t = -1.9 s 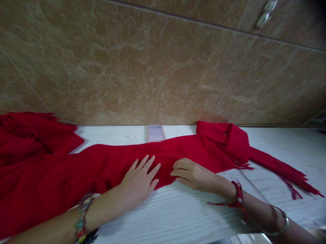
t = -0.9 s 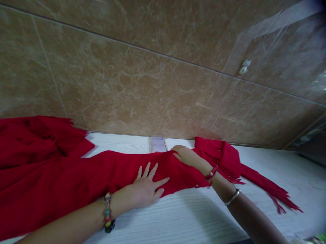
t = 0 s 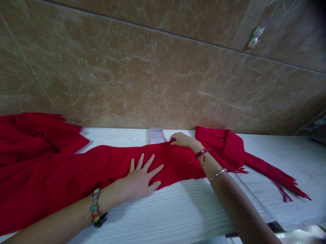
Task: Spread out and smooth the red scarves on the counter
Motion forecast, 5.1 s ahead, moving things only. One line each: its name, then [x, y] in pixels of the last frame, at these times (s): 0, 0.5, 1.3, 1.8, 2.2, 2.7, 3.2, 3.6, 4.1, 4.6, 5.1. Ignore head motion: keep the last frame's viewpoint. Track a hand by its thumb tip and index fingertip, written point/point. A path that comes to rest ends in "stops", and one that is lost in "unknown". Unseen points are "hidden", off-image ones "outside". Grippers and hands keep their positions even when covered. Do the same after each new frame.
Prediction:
right hand: [172, 143]/[170, 143] [173, 142]/[170, 137] [183, 154]/[177, 144] [195, 148]/[191, 142] [185, 150]/[181, 142] [181, 153]/[178, 141] unknown

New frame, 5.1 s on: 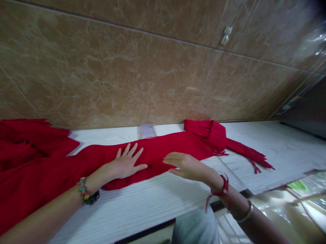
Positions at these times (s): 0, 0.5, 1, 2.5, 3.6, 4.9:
long red fringed scarf: [112, 157] [121, 166] [121, 164] [137, 161] [166, 161] [116, 172]
left hand: [146, 165]/[142, 149] [142, 141]/[142, 142] [142, 140]/[141, 141] [158, 129]/[159, 127] [193, 129]/[191, 127] [100, 158]/[101, 154]
right hand: [168, 169]/[163, 163] [164, 172]/[162, 173] [164, 162]/[161, 160] [175, 161]/[173, 163] [213, 153]/[209, 153] unknown

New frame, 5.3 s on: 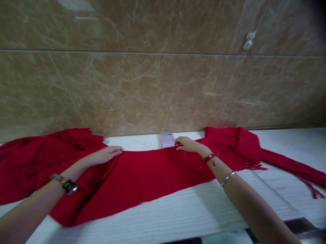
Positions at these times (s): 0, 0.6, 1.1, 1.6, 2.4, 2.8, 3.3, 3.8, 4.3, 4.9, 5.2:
long red fringed scarf: [138, 175] [138, 162] [140, 154] [151, 160] [151, 153] [144, 152] [152, 157] [149, 151] stops
left hand: [124, 153]/[123, 157] [126, 143]/[128, 145] [154, 176]/[161, 165] [148, 156]/[159, 151] [156, 163]/[163, 152] [170, 157]/[177, 152] [170, 154]/[174, 151] [186, 155]/[188, 155] [188, 155]/[188, 153] [188, 150]/[188, 152] [190, 150]/[191, 151]
right hand: [177, 149]/[175, 146] [184, 142]/[183, 143] [183, 142]/[181, 142] [189, 173]/[181, 161] [194, 156]/[188, 153] [193, 158]/[190, 150] [202, 162]/[192, 148] unknown

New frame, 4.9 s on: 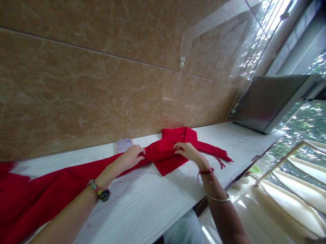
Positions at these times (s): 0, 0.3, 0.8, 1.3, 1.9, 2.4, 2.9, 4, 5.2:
long red fringed scarf: [97, 172] [97, 172] [95, 174] [95, 174] [94, 178] [96, 178] [100, 174] [100, 173] [103, 169]
left hand: [144, 158]/[144, 159] [145, 157]/[147, 158] [145, 162]/[147, 162] [148, 161]/[149, 161] [148, 169]/[152, 168] [151, 157]/[152, 156] [152, 155]/[153, 152] [159, 146]/[158, 146] [154, 144]/[156, 139]
right hand: [175, 152]/[174, 150] [175, 150]/[175, 151] [176, 152]/[174, 152] [161, 156]/[159, 157] [163, 161]/[162, 163] [165, 169]/[165, 171] [167, 169]/[166, 171] [169, 167]/[163, 171] [169, 168]/[161, 167]

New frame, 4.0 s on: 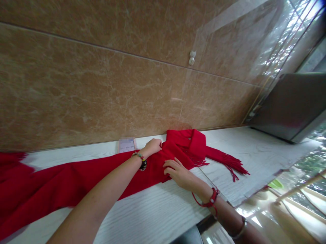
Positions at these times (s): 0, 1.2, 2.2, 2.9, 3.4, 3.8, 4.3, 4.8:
long red fringed scarf: [98, 172] [100, 168] [89, 172] [91, 179] [81, 182] stops
left hand: [161, 148]/[161, 147] [156, 146]/[159, 141] [147, 154]/[148, 149] [140, 186]/[145, 172] [119, 184]/[133, 172] [124, 180]/[128, 171] [125, 182]/[128, 174] [125, 181]/[123, 178]
right hand: [170, 173]/[163, 176] [170, 174]/[161, 171] [169, 176]/[159, 167] [168, 175]/[160, 168] [149, 176]/[144, 176] [144, 170]/[142, 171] [143, 174]/[143, 175] [138, 175]/[136, 176]

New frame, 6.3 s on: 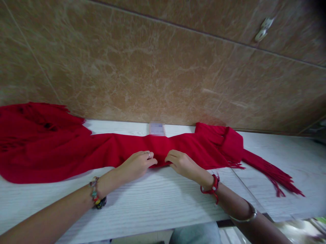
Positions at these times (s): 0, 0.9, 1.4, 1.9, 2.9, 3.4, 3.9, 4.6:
long red fringed scarf: [125, 148] [124, 149] [123, 147] [128, 163] [136, 163] [138, 166] [139, 166] [127, 147]
left hand: [149, 164]/[155, 166] [151, 165]/[156, 169] [157, 166]/[163, 167] [153, 142]/[152, 138] [161, 136]/[164, 137] [166, 142]/[166, 142] [171, 142]/[173, 141] [162, 155]/[170, 146]
right hand: [170, 161]/[166, 164] [167, 163]/[166, 167] [167, 173]/[166, 174] [166, 174]/[165, 176] [168, 173]/[161, 174] [168, 173]/[162, 174] [169, 172]/[162, 174] [177, 159]/[172, 156]

